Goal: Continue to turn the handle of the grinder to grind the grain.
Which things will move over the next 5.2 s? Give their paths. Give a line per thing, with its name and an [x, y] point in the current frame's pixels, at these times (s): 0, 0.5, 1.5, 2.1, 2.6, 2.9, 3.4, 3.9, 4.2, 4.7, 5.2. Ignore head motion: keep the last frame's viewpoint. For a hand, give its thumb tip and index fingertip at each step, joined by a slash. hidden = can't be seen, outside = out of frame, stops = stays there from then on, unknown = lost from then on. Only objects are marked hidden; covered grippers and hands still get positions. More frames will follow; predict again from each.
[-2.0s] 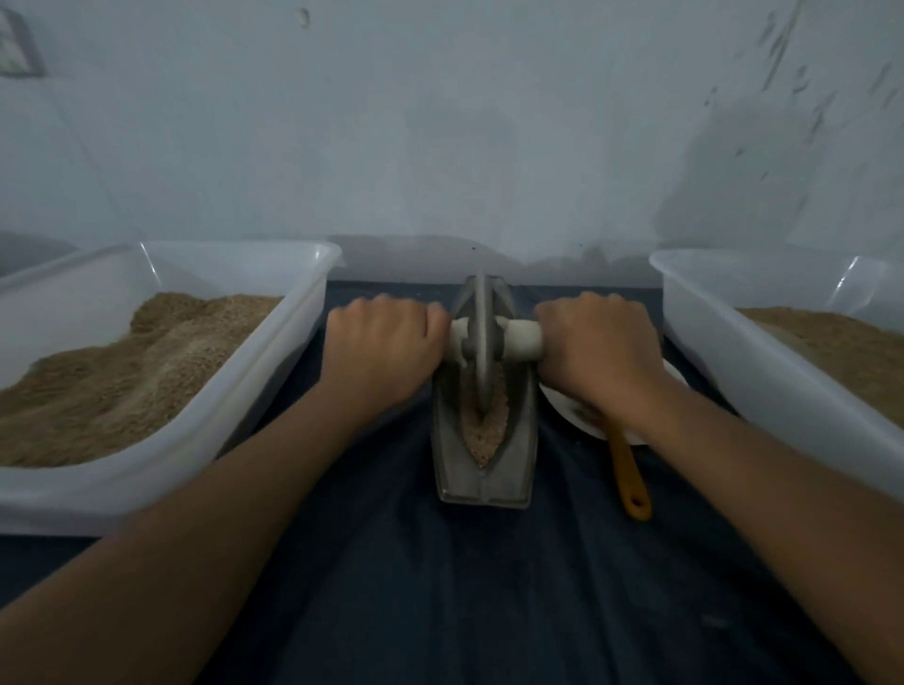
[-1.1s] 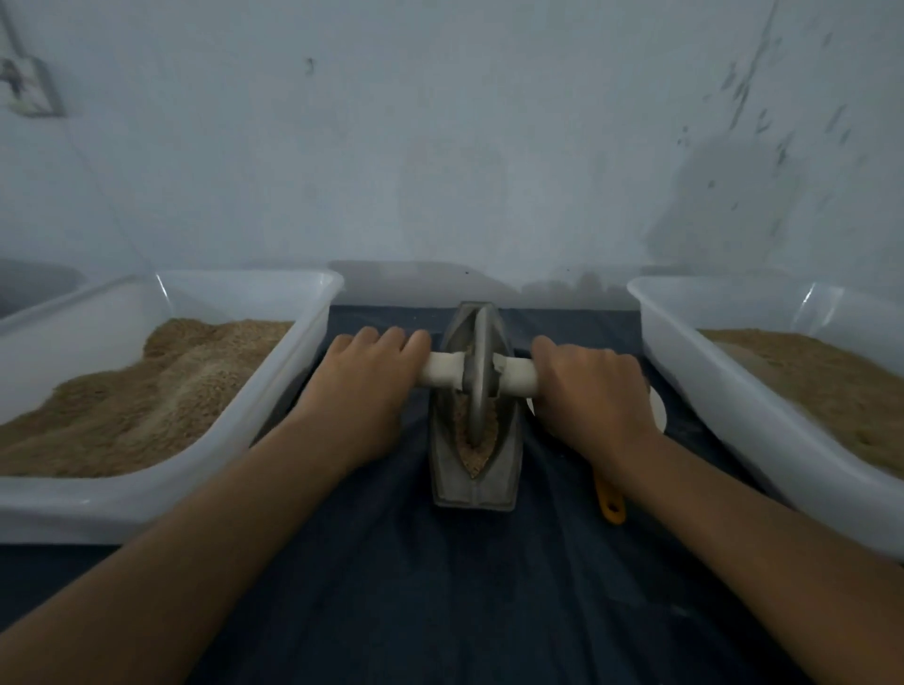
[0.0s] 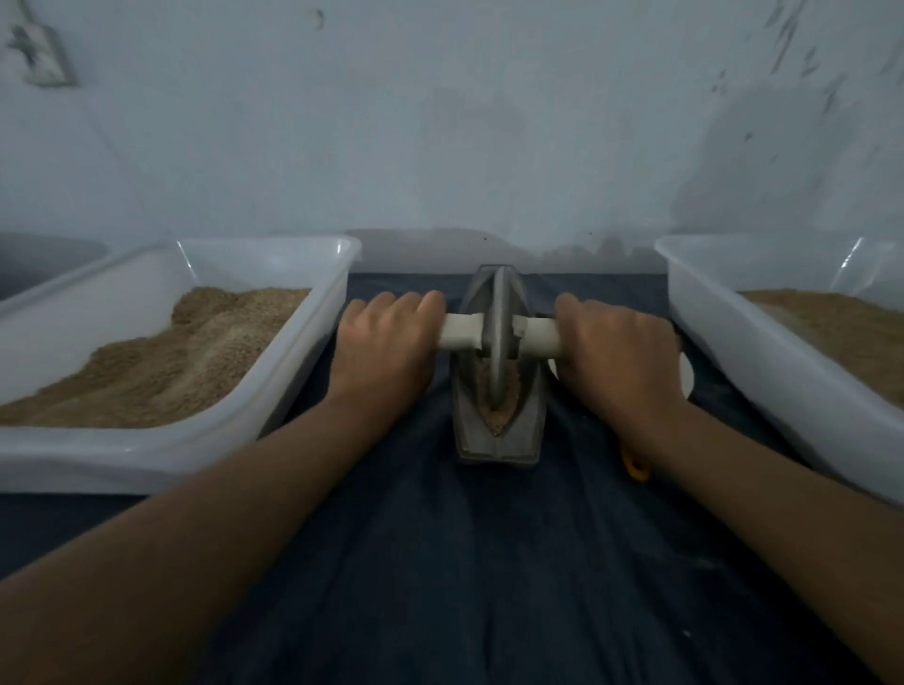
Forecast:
metal grinding wheel with white handles: [499, 333] [507, 287] [504, 291] [492, 331] [497, 289] [506, 295] [491, 329] [496, 286] [497, 319] [499, 302] [492, 308]
left hand: [414, 331]/[421, 330] [446, 307]/[442, 289] [443, 309]/[438, 294] [414, 345]/[418, 338] [438, 309]/[436, 294] [443, 303]/[444, 289] [421, 336]/[418, 331] [423, 322]/[424, 312] [430, 327]/[432, 320] [440, 305]/[436, 295] [435, 317]/[435, 310]
right hand: [573, 340]/[583, 336] [555, 326]/[562, 313] [553, 324]/[559, 312] [569, 333]/[580, 332] [561, 322]/[566, 314] [559, 335]/[566, 326] [562, 332]/[570, 326] [561, 323]/[563, 313] [556, 335]/[567, 328] [553, 327]/[557, 315] [557, 325]/[562, 318]

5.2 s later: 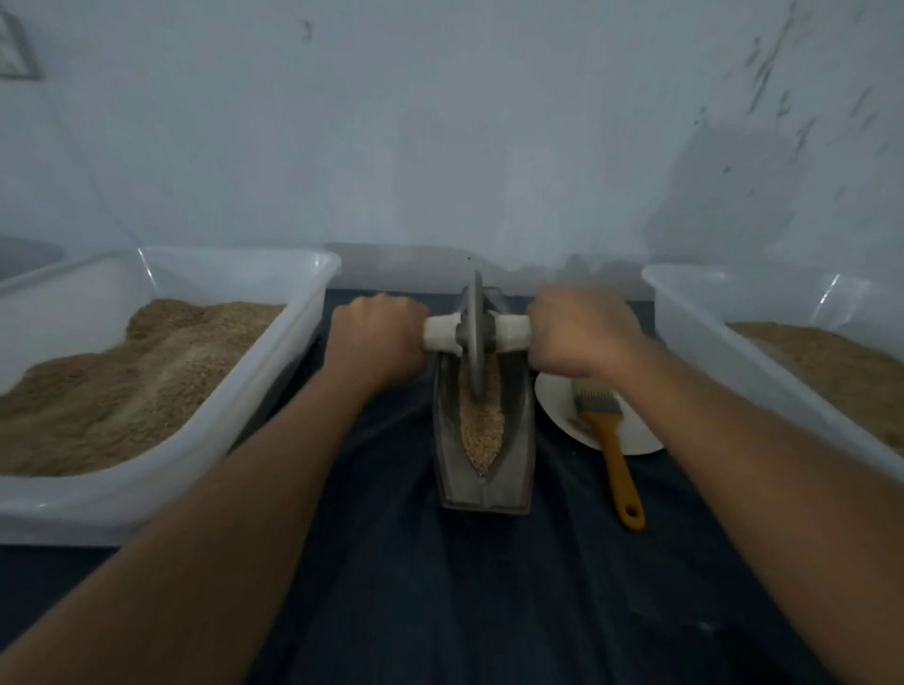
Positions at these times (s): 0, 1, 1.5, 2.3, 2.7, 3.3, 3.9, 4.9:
metal grinding wheel with white handles: [476, 333] [471, 318] [484, 360] [488, 336] [485, 352] [491, 320] [486, 345] [484, 355]
left hand: [416, 341]/[416, 333] [417, 349]/[413, 339] [401, 363]/[404, 356] [425, 332]/[422, 326] [405, 350]/[405, 349] [421, 335]/[422, 321] [415, 341]/[412, 334] [394, 352]/[401, 355]
right hand: [543, 353]/[548, 346] [536, 337]/[540, 329] [566, 370]/[571, 367] [541, 361]/[552, 355] [552, 363]/[560, 357] [542, 361]/[548, 352] [542, 362]/[554, 356] [559, 357]/[564, 360]

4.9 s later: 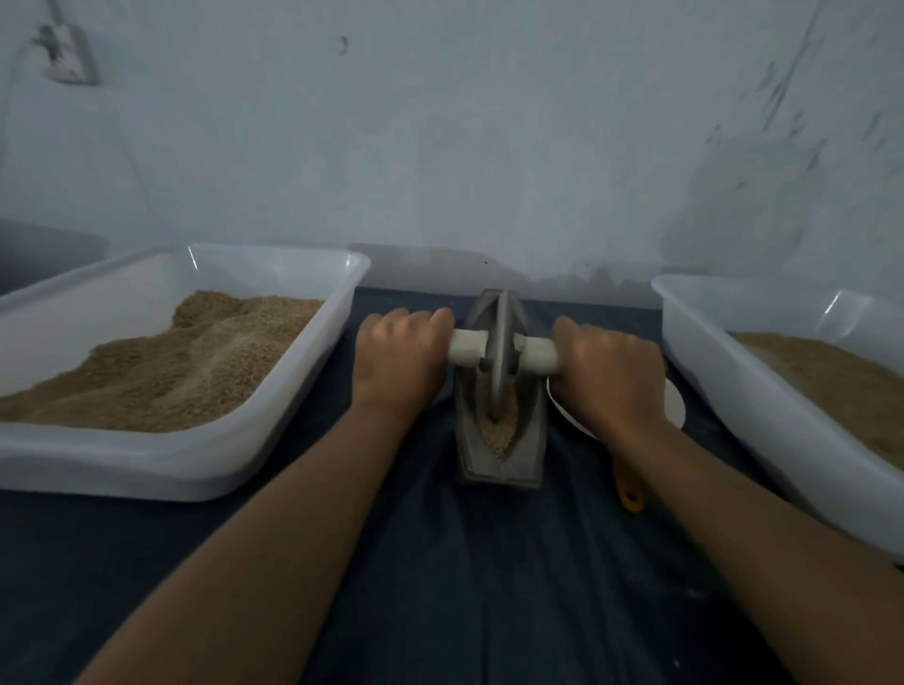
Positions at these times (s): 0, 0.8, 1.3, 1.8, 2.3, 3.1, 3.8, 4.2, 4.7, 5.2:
metal grinding wheel with white handles: [501, 352] [507, 331] [502, 341] [500, 316] [495, 353] [504, 335] [506, 312] [504, 331] [502, 340] [510, 309]
left hand: [419, 346]/[426, 348] [451, 321]/[448, 316] [431, 336]/[429, 334] [443, 323]/[445, 311] [411, 350]/[420, 354] [443, 326]/[444, 319] [451, 321]/[449, 304] [441, 324]/[436, 321] [429, 336]/[429, 336] [452, 308]/[456, 298]
right hand: [571, 356]/[576, 359] [550, 356]/[567, 351] [550, 355]/[566, 352] [551, 346]/[558, 337] [568, 349]/[573, 353] [550, 355]/[569, 352] [547, 346]/[557, 331] [547, 350]/[561, 344] [546, 350]/[568, 349] [545, 342]/[558, 332]

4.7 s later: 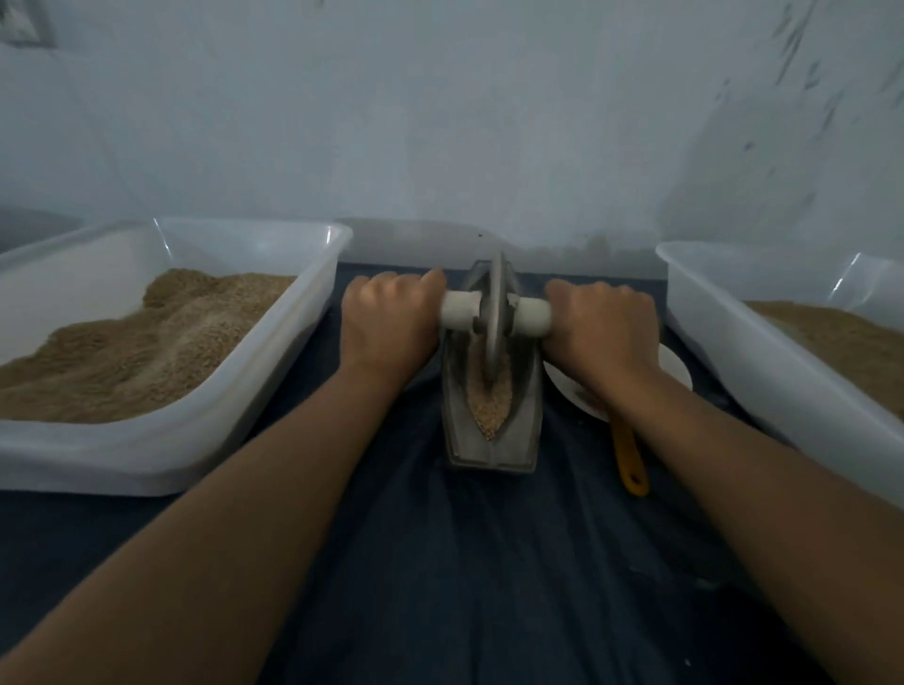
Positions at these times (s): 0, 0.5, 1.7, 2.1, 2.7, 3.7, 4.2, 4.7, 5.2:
metal grinding wheel with white handles: [496, 314] [504, 280] [502, 287] [489, 322] [503, 277] [498, 278] [498, 320] [490, 304] [500, 292]
left hand: [416, 310]/[416, 310] [441, 280]/[446, 269] [445, 284]/[440, 274] [393, 320]/[413, 323] [436, 282]/[447, 268] [438, 288]/[438, 271] [402, 307]/[415, 316] [427, 305]/[419, 298] [443, 292]/[444, 279]
right hand: [544, 323]/[567, 321] [542, 315]/[556, 304] [544, 322]/[556, 310] [567, 316]/[571, 321] [540, 317]/[555, 303] [543, 307]/[552, 297] [564, 325]/[574, 329] [545, 321]/[557, 309] [545, 320]/[556, 309]

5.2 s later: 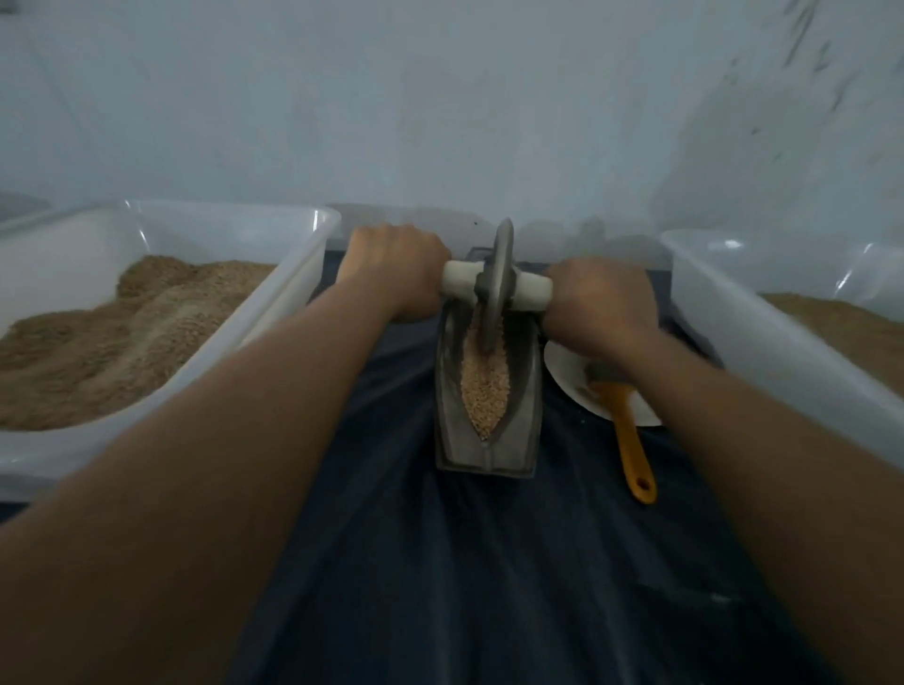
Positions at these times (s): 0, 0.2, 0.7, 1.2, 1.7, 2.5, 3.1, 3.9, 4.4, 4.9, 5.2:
metal grinding wheel with white handles: [497, 285] [490, 316] [491, 308] [493, 320] [488, 282] [491, 283] [489, 282] [486, 280] [485, 293] [483, 336] [479, 279]
left hand: [438, 285]/[439, 271] [408, 315]/[410, 313] [418, 308]/[418, 297] [399, 334]/[418, 306] [414, 280]/[428, 274] [420, 279]/[434, 272] [415, 279]/[430, 270] [426, 278]/[428, 272] [411, 293]/[422, 286] [406, 341]/[415, 329] [417, 284]/[424, 281]
right hand: [544, 314]/[556, 303] [571, 322]/[575, 321] [557, 329]/[565, 309] [563, 342]/[568, 322] [544, 299]/[545, 278] [538, 311]/[542, 286] [545, 305]/[546, 288] [545, 300]/[544, 282] [544, 315]/[546, 299] [566, 358]/[564, 344] [544, 288]/[547, 279]

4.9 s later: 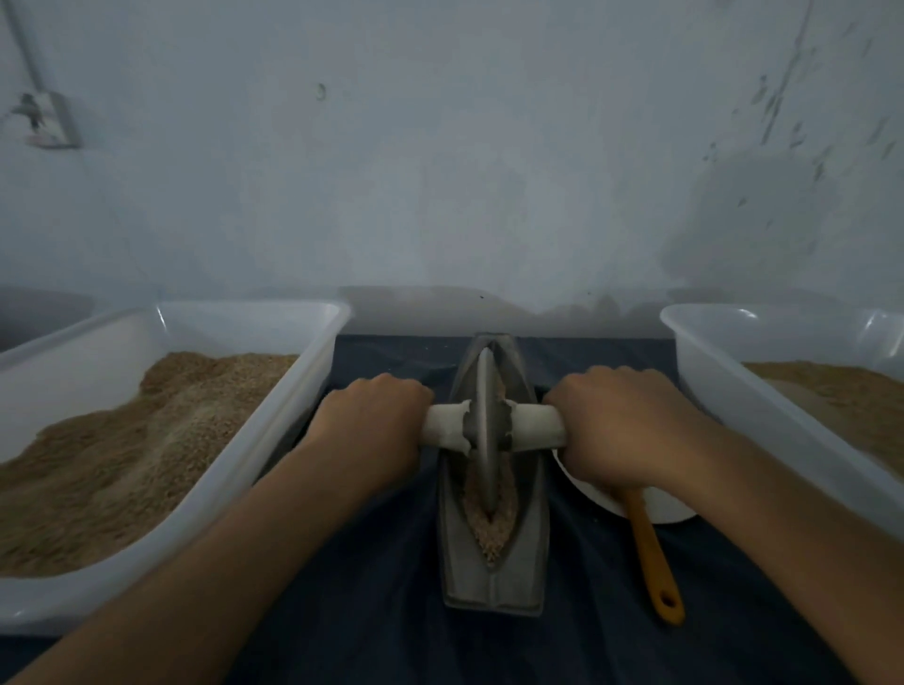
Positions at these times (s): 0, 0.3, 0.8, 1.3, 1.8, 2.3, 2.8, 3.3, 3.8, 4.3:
metal grinding wheel with white handles: [487, 427] [482, 365] [492, 392] [486, 432] [495, 402] [497, 374] [493, 419] [485, 432] [496, 389] [494, 385]
left hand: [411, 433]/[420, 421] [422, 373]/[429, 370] [424, 391]/[429, 382] [408, 445]/[417, 430] [419, 400]/[428, 385] [425, 364]/[432, 361] [413, 415]/[424, 402] [408, 433]/[420, 418] [421, 383]/[430, 369] [417, 384]/[424, 372]
right hand: [573, 448]/[570, 433] [547, 372]/[549, 361] [551, 413]/[558, 396] [573, 452]/[572, 434] [558, 420]/[553, 402] [546, 397]/[548, 374] [561, 433]/[567, 422] [581, 462]/[581, 443] [546, 403]/[557, 386] [548, 399]/[555, 386]

